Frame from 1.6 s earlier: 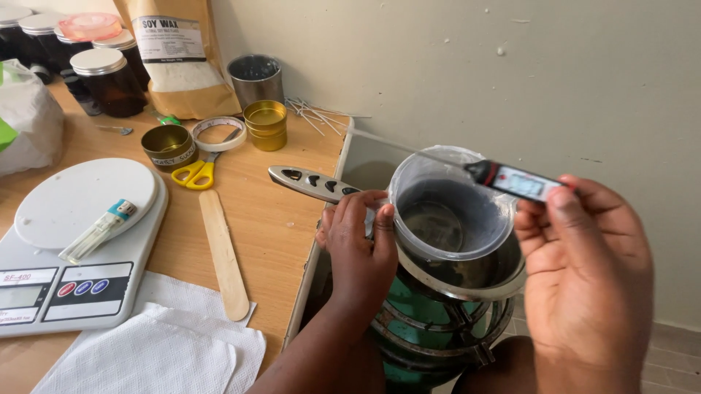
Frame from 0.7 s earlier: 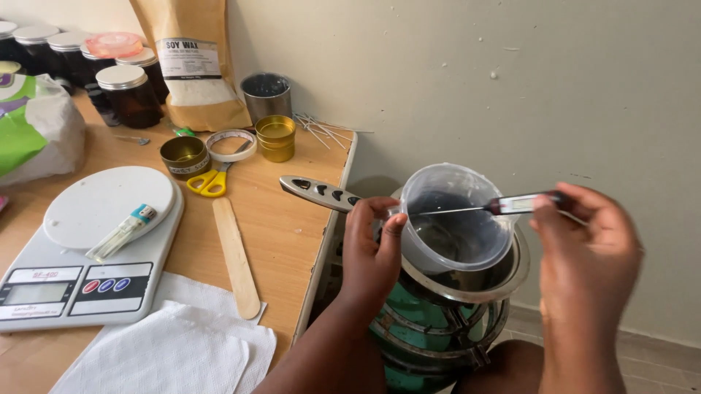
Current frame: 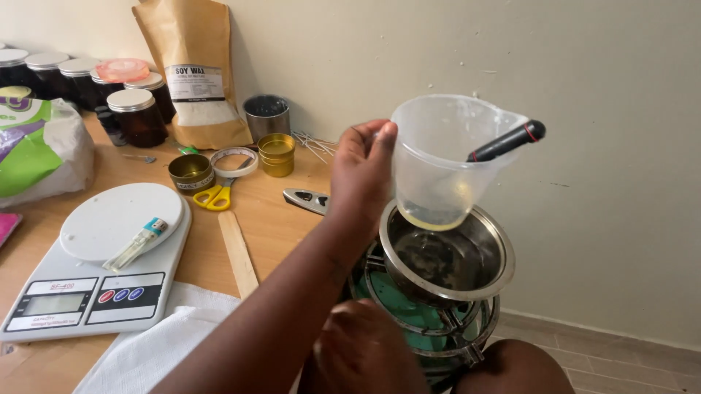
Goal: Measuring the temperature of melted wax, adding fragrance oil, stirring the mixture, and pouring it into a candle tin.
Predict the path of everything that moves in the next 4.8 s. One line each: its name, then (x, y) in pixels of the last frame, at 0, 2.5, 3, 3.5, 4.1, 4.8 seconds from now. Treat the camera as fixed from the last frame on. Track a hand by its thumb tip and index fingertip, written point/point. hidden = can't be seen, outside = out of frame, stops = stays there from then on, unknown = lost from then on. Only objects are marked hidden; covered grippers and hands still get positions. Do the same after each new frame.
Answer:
clear plastic measuring jug: (447, 161) (265, 119) (258, 120) (250, 115) (214, 85) (250, 129)
digital probe thermometer: (493, 149) (300, 96) (294, 96) (288, 90) (255, 49) (279, 82)
white paper napkin: (153, 352) (153, 352) (153, 352) (145, 386) (226, 265) (270, 222)
left hand: (389, 129)/(391, 129) (185, 72)/(188, 75) (183, 73)/(187, 76) (168, 72)/(171, 75) (120, 26)/(130, 37) (142, 64)/(155, 71)

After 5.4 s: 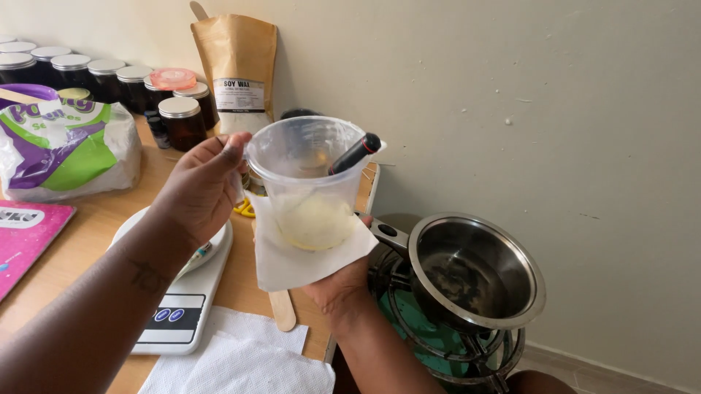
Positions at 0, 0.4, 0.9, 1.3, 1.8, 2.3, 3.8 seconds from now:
clear plastic measuring jug: (308, 181) (305, 188) (304, 196) (304, 200) (303, 205) (291, 209) (246, 161)
digital probe thermometer: (345, 163) (345, 167) (348, 182) (348, 184) (345, 187) (331, 189) (288, 129)
white paper napkin: (307, 250) (313, 250) (302, 261) (301, 265) (299, 269) (286, 275) (219, 316)
white digital kitchen scale: (181, 287) (181, 287) (140, 264) (115, 242) (105, 232) stops
flat wooden stirring stick: (282, 306) (282, 306) (282, 306) (282, 306) (282, 306) (282, 306) (271, 248)
left hand: (241, 135)/(250, 140) (217, 176)/(194, 172) (220, 266)/(165, 228) (188, 245)/(143, 206) (200, 199)/(183, 176) (218, 179)/(232, 214) (152, 138)/(150, 196)
right hand: (336, 218)/(335, 211) (335, 220)/(332, 212) (331, 224)/(326, 216) (332, 227)/(324, 217) (335, 229)/(325, 218) (333, 229)/(320, 217) (275, 276)/(267, 259)

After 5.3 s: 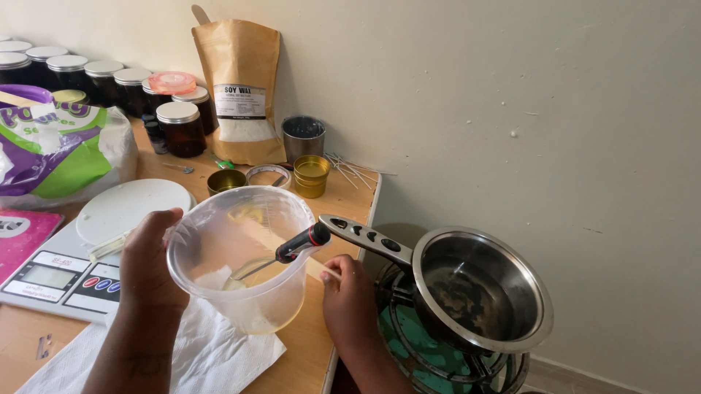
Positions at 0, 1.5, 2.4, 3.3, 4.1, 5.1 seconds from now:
clear plastic measuring jug: (245, 257) (257, 270) (224, 263) (282, 242) (288, 247) (284, 243)
digital probe thermometer: (291, 250) (298, 271) (265, 262) (317, 230) (312, 224) (312, 224)
flat wooden stirring stick: (287, 247) (231, 223) stops
left hand: (179, 218)/(169, 240) (198, 222)/(200, 233) (153, 214)/(152, 232) (197, 204)/(211, 229) (117, 120)/(134, 121) (118, 80)/(124, 87)
right hand: (325, 275)/(327, 272) (301, 315)/(319, 228) (312, 263)/(303, 244) (280, 284)/(313, 228) (278, 276)/(311, 223) (277, 280)/(320, 225)

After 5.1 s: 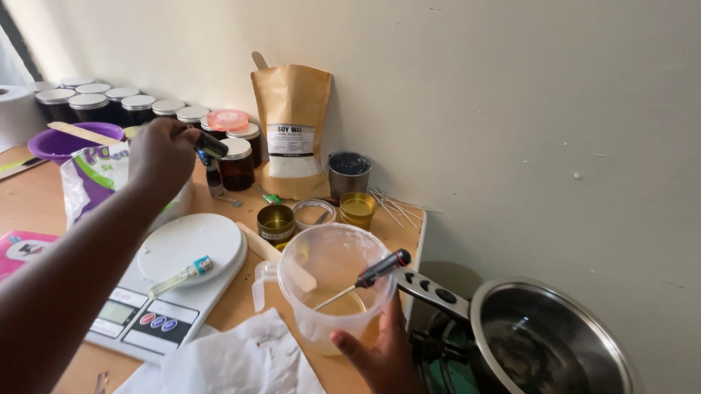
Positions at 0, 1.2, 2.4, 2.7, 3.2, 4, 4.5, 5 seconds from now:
clear plastic measuring jug: (334, 287) (333, 281) (333, 281) (333, 281) (333, 281) (319, 258) (235, 125) (305, 239)
digital probe thermometer: (371, 275) (371, 275) (371, 275) (371, 275) (371, 275) (353, 236) (270, 82) (330, 201)
small dark oil bottle with yellow-green label: (210, 144) (290, 287) (199, 262) (203, 268) hidden hidden (243, 296) (243, 296)
left hand: (192, 131)/(195, 136) (252, 264)/(260, 268) (166, 251)/(169, 261) (179, 254)/(176, 261) (243, 279)/(241, 274) (247, 237)/(257, 268) (127, 93)/(149, 142) (238, 226)/(250, 256)
right hand: (337, 334)/(375, 273) (358, 358)/(365, 326) (345, 341)/(375, 295) (358, 337)/(388, 295) (359, 335)/(381, 297) (360, 335)/(381, 298) stops

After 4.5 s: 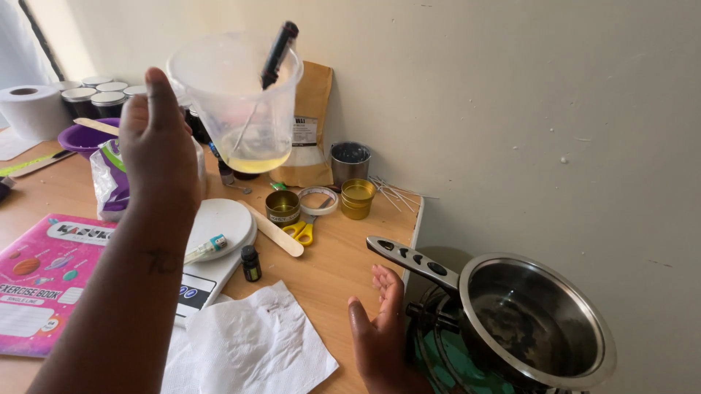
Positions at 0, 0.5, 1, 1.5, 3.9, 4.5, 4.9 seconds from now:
clear plastic measuring jug: (243, 104) (303, 205) (332, 233) (316, 246) stops
digital probe thermometer: (273, 68) (326, 176) (339, 217) stops
small dark oil bottle with pale label: hidden hidden hidden hidden hidden (165, 141) (207, 209)
green and purple plastic napkin pack: (115, 181) (115, 181) (115, 181) (115, 181) (13, 173) (63, 207) (63, 207)
left hand: (152, 77)/(170, 120) (246, 197)/(256, 224) (291, 238)/(302, 259) (207, 182)/(186, 162) (133, 156)/(117, 150) (167, 148)/(172, 158) (221, 215)/(204, 207)

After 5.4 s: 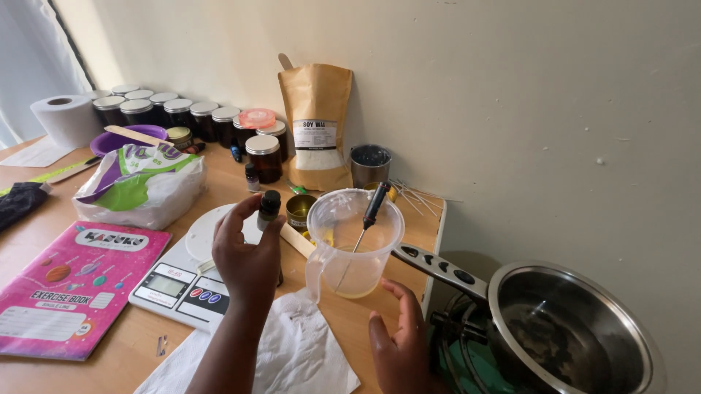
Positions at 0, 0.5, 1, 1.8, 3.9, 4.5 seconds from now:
small dark oil bottle with pale label: (268, 210) (288, 206) (298, 217) (284, 209) (299, 215) (298, 215)
left hand: (277, 220)/(259, 199) (299, 224)/(273, 192) (297, 224)/(296, 198) (301, 225)/(277, 183) (322, 235)/(294, 190) (321, 234)/(293, 190)

